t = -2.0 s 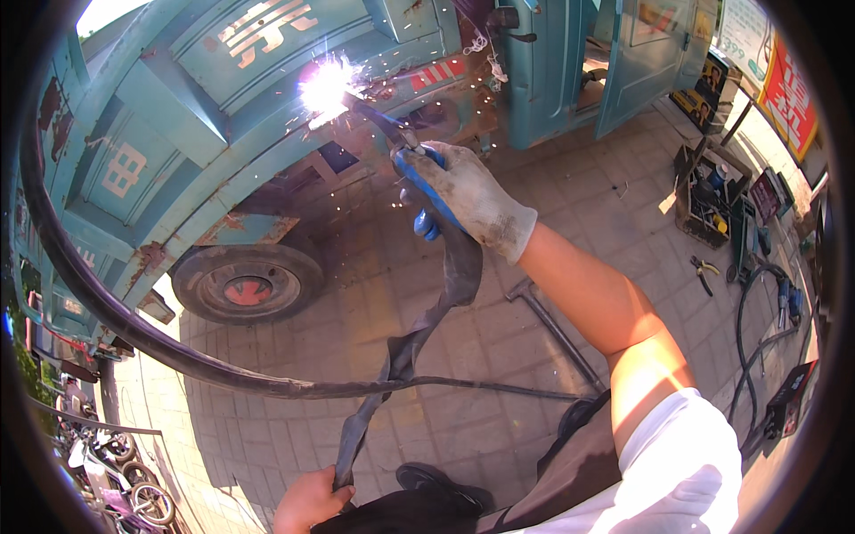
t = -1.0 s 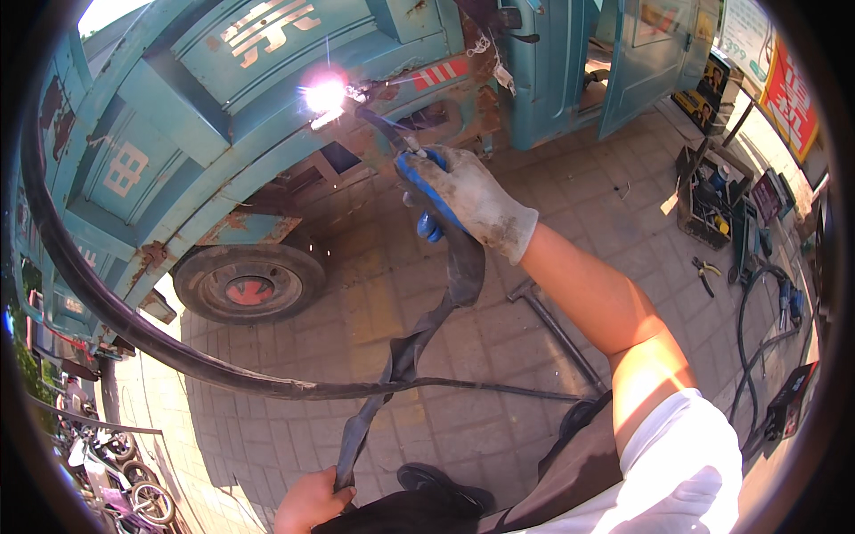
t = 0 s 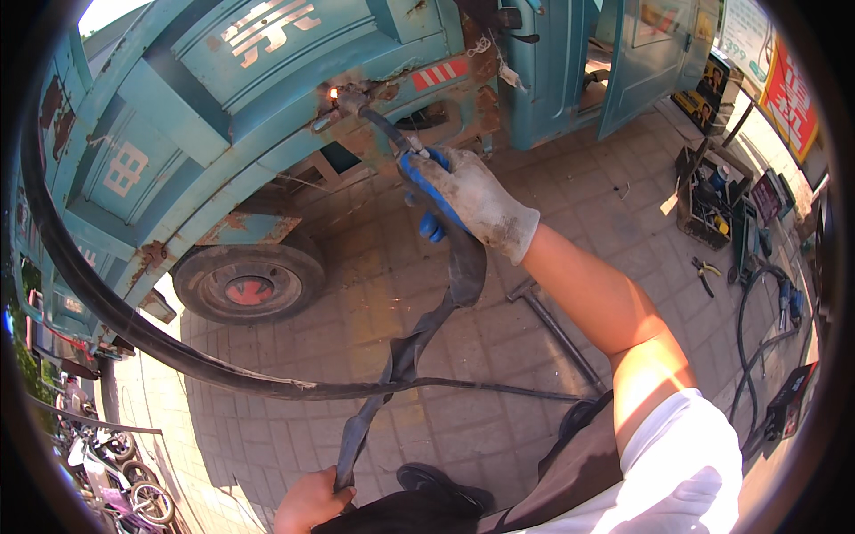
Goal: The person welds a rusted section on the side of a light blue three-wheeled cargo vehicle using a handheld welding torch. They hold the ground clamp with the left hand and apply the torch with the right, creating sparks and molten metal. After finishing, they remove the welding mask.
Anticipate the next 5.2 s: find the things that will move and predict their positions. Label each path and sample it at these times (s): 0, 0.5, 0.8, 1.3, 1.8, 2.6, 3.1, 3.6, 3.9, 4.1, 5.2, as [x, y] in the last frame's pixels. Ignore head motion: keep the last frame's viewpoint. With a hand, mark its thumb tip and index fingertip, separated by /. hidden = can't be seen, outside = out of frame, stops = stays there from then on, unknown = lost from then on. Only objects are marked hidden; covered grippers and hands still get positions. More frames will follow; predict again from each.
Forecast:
welding torch with blue handle: [412, 155] [410, 155] [417, 158] [410, 156] [408, 156] [374, 199] [350, 207] [351, 198] [368, 185] [364, 186] [363, 176]
black sleeved welding cable: [402, 360] [400, 361] [403, 361] [401, 360] [399, 361] [356, 395] [338, 391] [347, 390] stops
left hand: [347, 489]/[345, 479] [351, 489]/[348, 478] [351, 488]/[345, 476] [351, 487]/[345, 474] [348, 491]/[341, 475] [311, 486]/[299, 484] [313, 469]/[303, 469] [321, 479]/[309, 477] stops
right hand: [409, 153]/[410, 178] [407, 156]/[407, 178] [413, 156]/[411, 178] [409, 156]/[409, 180] [404, 157]/[398, 175] [363, 208]/[365, 217] [339, 222]/[345, 206] [340, 209]/[344, 195] [356, 195]/[357, 200] [355, 195]/[353, 197] [351, 182]/[349, 184]

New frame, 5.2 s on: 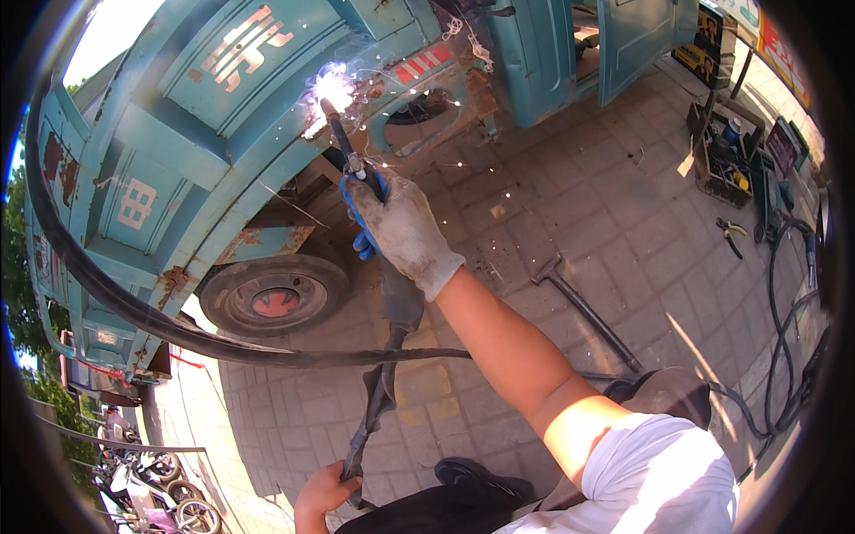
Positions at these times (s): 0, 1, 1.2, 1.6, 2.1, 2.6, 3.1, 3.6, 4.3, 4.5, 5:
welding torch with blue handle: [359, 176] [349, 191] [348, 192] [350, 195] [350, 202] [350, 199] [351, 204] [351, 197] stops
right hand: [348, 183]/[348, 186] [339, 203]/[345, 188] [338, 204]/[344, 186] [339, 209]/[350, 193] [340, 215]/[348, 196] [337, 216]/[354, 186] [341, 220]/[350, 202] [340, 212]/[347, 191] [340, 210]/[355, 193] [341, 219]/[355, 199] [340, 210]/[349, 189]

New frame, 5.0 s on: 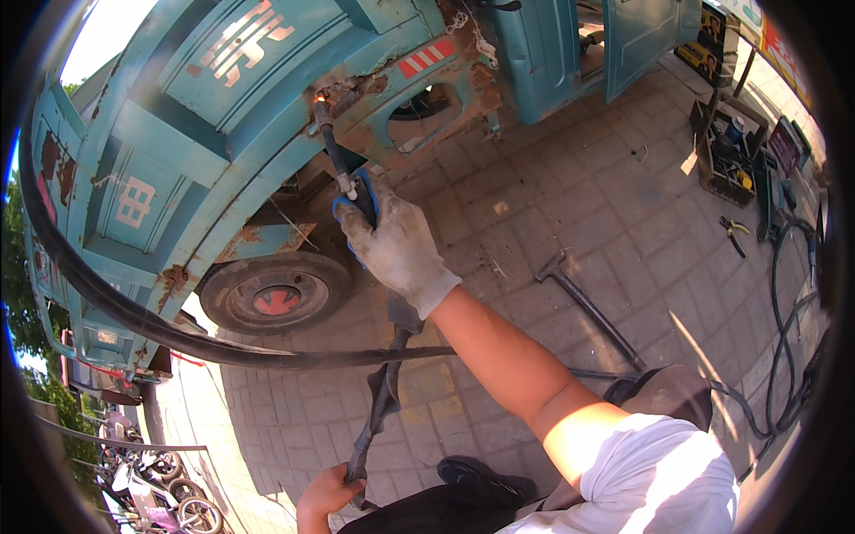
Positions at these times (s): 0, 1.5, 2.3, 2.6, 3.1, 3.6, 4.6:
welding torch with blue handle: [351, 194] [356, 191] [364, 197] [380, 181] stops
right hand: [342, 207]/[351, 185] [345, 206]/[351, 188] [354, 211]/[358, 204] [376, 184]/[367, 192] stops

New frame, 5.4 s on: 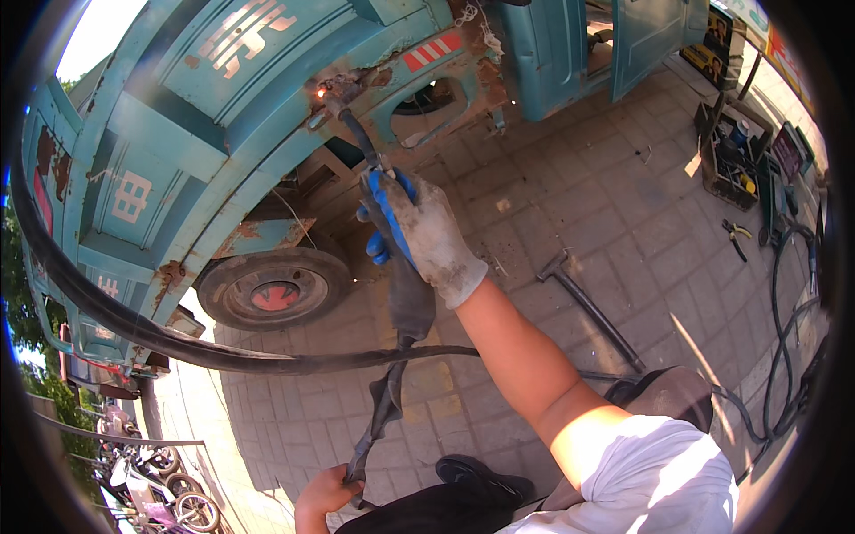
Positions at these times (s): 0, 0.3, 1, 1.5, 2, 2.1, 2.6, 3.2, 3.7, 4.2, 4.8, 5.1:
right hand: [382, 171]/[368, 181] [380, 169]/[366, 177] [383, 176]/[372, 190] [377, 171]/[364, 179] [373, 171]/[362, 178] [376, 173]/[365, 181] [373, 177]/[364, 184] [370, 174]/[362, 180] [373, 178]/[365, 187] [371, 182]/[363, 198] [368, 184]/[360, 185] [367, 179]/[360, 185]

